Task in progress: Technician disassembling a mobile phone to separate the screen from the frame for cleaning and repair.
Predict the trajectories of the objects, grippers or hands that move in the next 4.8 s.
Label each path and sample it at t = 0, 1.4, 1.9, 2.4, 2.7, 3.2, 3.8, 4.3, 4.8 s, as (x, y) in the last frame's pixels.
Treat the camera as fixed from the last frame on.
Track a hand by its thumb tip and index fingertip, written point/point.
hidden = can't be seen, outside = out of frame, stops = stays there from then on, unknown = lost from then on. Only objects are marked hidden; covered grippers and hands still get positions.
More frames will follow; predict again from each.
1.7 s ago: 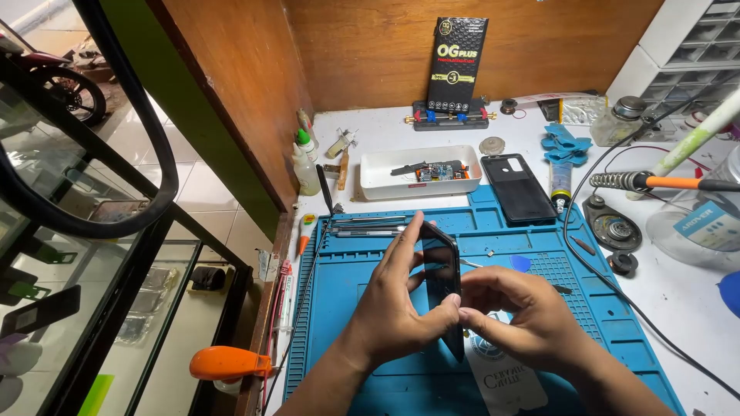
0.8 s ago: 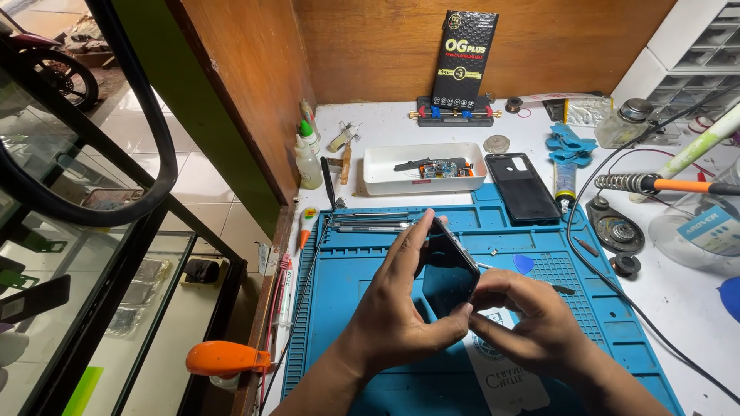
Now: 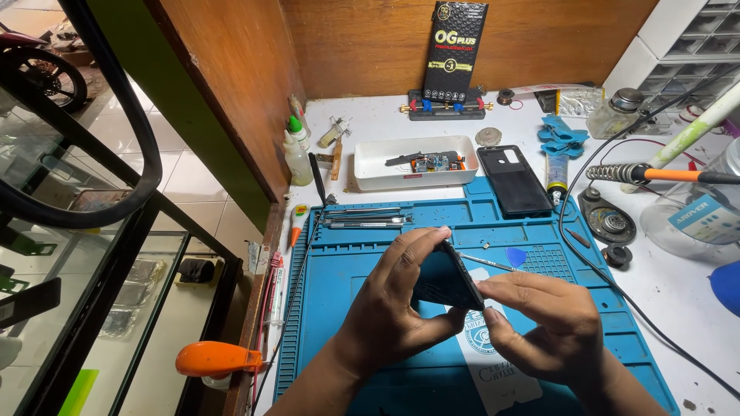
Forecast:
black smartphone: (449, 277) (454, 280) (456, 284) (457, 288) (457, 286) (470, 273) (464, 272) (476, 268) (455, 260)
left hand: (467, 310)/(446, 236) (470, 303)/(447, 244) (475, 309)/(449, 245) (473, 316)/(451, 247) (474, 313)/(447, 244) (484, 321)/(480, 291) (479, 313)/(485, 307) (486, 320)/(483, 302) (461, 297)/(442, 222)
right hand: (490, 311)/(480, 288) (490, 315)/(485, 293) (491, 317)/(483, 297) (490, 321)/(484, 303) (493, 319)/(487, 296) (497, 309)/(493, 289) (494, 309)/(492, 293) (484, 305)/(490, 297) (477, 294)/(476, 274)

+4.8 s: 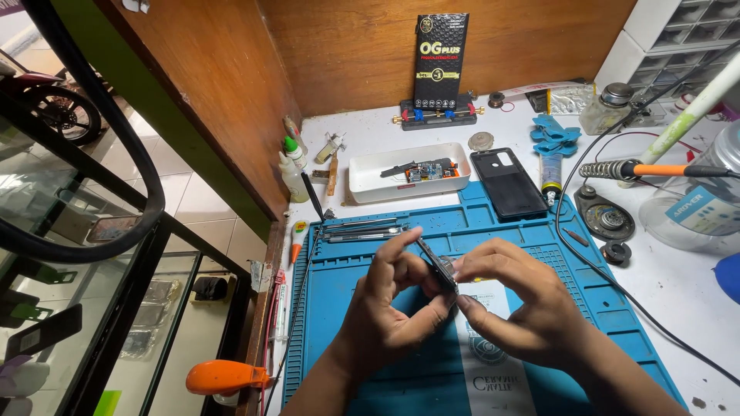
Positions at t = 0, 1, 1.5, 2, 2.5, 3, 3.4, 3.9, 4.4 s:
black smartphone: (437, 268) (452, 288) (448, 288) (436, 287) (431, 294) (433, 304) (457, 296) (414, 289) (423, 298)
thin white printed plastic sheet: (491, 352) (491, 352) (491, 352) (491, 352) (491, 352) (491, 352) (493, 352) (512, 333) (495, 354)
left hand: (445, 303)/(421, 232) (451, 335)/(453, 314) (449, 330)/(447, 306) (452, 327)/(437, 276) (436, 345)/(430, 301) (419, 338)/(413, 297) (474, 340)/(454, 285) (447, 300)/(424, 265) (460, 305)/(430, 278)
right hand: (461, 300)/(457, 280) (456, 336)/(444, 286) (452, 335)/(442, 287) (458, 330)/(454, 304) (440, 350)/(447, 327) (456, 336)/(458, 319) (472, 335)/(482, 278) (496, 302)/(483, 292) (466, 322)/(471, 319)

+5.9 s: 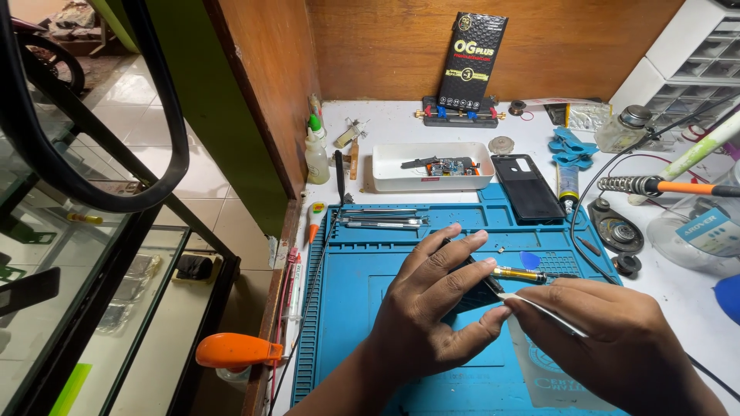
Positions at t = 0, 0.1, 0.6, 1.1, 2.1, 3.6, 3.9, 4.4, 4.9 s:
black smartphone: (476, 287) (478, 287) (482, 276) (489, 281) (495, 281) (462, 266) (462, 265) (460, 256) (456, 254)
thin white printed plastic sheet: (550, 347) (552, 349) (539, 349) (528, 364) (520, 348) (495, 369) stops
left hand: (507, 312)/(491, 267) (507, 307)/(494, 265) (510, 304)/(496, 264) (509, 310)/(504, 270) (513, 328)/(513, 275) (490, 288)/(481, 244) (489, 280)/(477, 238) (489, 271)/(475, 231) (483, 274)/(479, 231)
right hand: (518, 314)/(518, 304) (521, 315)/(519, 302) (520, 311)/(522, 300) (516, 354)/(516, 329) (509, 330)/(520, 351) (479, 315)/(490, 328) (475, 317)/(486, 325) (473, 312)/(490, 328) (462, 314)/(484, 332)

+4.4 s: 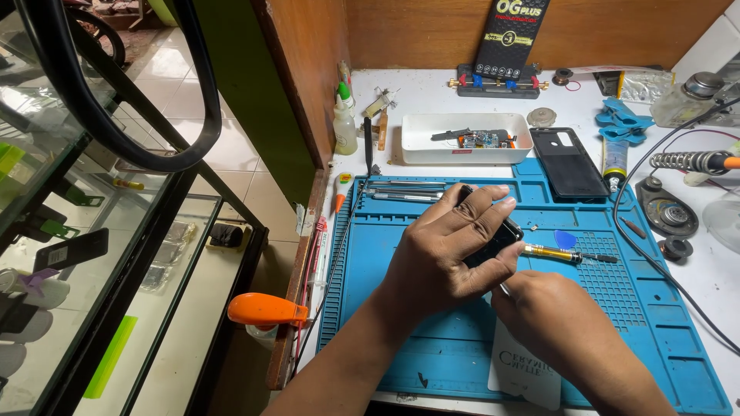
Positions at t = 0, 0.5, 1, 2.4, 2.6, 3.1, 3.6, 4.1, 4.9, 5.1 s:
black smartphone: (494, 233) (490, 231) (490, 225) (459, 220) (459, 220) (457, 219) (458, 219) (442, 218) (440, 215) (447, 219)
thin white printed plastic sheet: (520, 349) (518, 350) (517, 351) (551, 319) (559, 335) (556, 328) (561, 330) (529, 308) (528, 308) (541, 307)
left hand: (524, 249)/(511, 207) (517, 253)/(516, 208) (505, 254)/(513, 208) (442, 177)/(433, 156) (439, 176)/(430, 158) (436, 172)/(431, 169) (435, 172)/(427, 158) (409, 170)/(397, 160) (404, 173)/(403, 164) (408, 176)/(414, 174)
right hand: (500, 292)/(517, 309) (488, 294)/(510, 313) (487, 299)/(506, 319) (501, 272)/(509, 275) (508, 271)/(538, 291) (516, 268)/(539, 282) (515, 269)/(541, 275) (498, 258)/(506, 278) (497, 260)/(522, 282) (501, 258)/(496, 259)

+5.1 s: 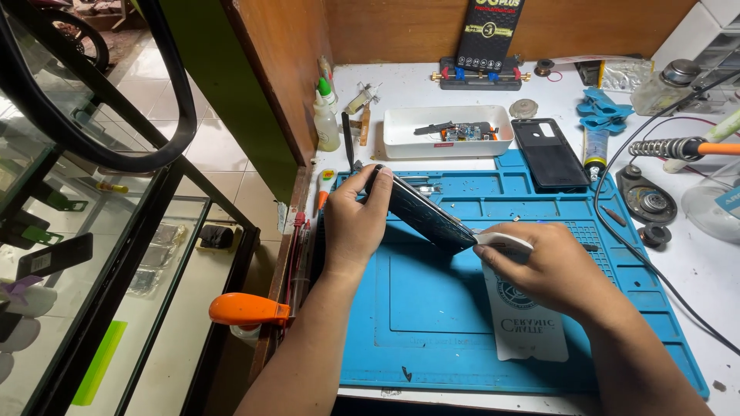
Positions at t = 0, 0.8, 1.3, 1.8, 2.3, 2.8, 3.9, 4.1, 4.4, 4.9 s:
black smartphone: (427, 214) (453, 239) stops
thin white printed plastic sheet: (521, 299) (577, 307) (575, 312) (579, 313) (587, 310) (588, 305) (579, 320) (578, 323) (569, 324) (572, 328)
left hand: (386, 172)/(393, 170) (420, 202)/(398, 175) (472, 239)/(470, 241) (475, 249)/(477, 238) (472, 235)/(475, 240) (476, 238)/(473, 240) (467, 236)/(476, 237) stops
right hand: (481, 252)/(477, 253) (518, 261)/(508, 253) (517, 263)/(528, 267) (517, 263)/(534, 272) (527, 256)/(550, 276) (530, 267)/(537, 273) (524, 264)/(547, 273) (523, 265)/(546, 273) (517, 269)/(533, 275) (519, 268)/(545, 275)

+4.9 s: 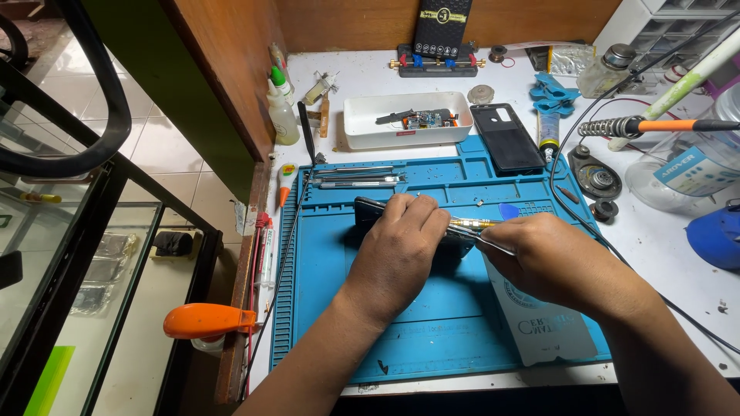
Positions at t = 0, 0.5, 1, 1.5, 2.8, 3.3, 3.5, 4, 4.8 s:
thin white printed plastic sheet: (538, 305) (535, 302) (528, 300) (527, 306) (519, 305) stops
left hand: (434, 224)/(444, 225) (433, 224)/(444, 222) (434, 225)/(445, 223) (437, 224)/(442, 225) (431, 226)/(442, 225) (436, 236)/(443, 229) (440, 242)/(446, 228) (447, 246)/(449, 227) (449, 228)/(449, 224)
right hand: (486, 251)/(510, 256) (484, 250)/(500, 259) (485, 253)/(503, 261) (484, 258)/(499, 263) (481, 263)/(488, 267) (485, 262)/(476, 263) (486, 260)/(476, 261) (492, 259)/(480, 262) (482, 248)/(474, 246)

